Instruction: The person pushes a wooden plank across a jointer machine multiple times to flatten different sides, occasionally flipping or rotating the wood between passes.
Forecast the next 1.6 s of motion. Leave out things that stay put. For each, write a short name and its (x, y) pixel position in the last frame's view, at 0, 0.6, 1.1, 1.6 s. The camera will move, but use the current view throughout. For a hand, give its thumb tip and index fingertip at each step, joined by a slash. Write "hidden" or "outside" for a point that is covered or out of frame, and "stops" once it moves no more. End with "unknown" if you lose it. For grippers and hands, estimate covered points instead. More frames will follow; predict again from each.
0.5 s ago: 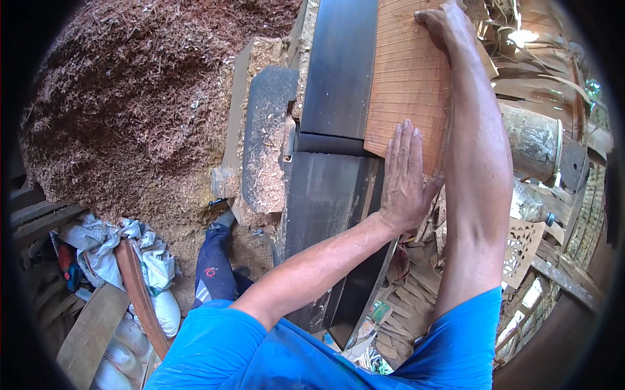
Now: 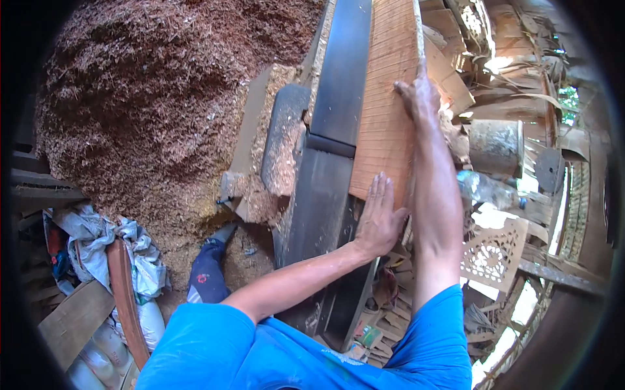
reddish-brown wooden plank: (388, 93) (359, 270) (355, 286) (361, 265)
left hand: (401, 212)/(387, 182) (362, 234)/(354, 207) (356, 249)/(348, 221) (358, 244)/(349, 215)
right hand: (399, 84)/(426, 60) (346, 321)/(377, 306) (344, 324)/(376, 310) (354, 291)/(393, 271)

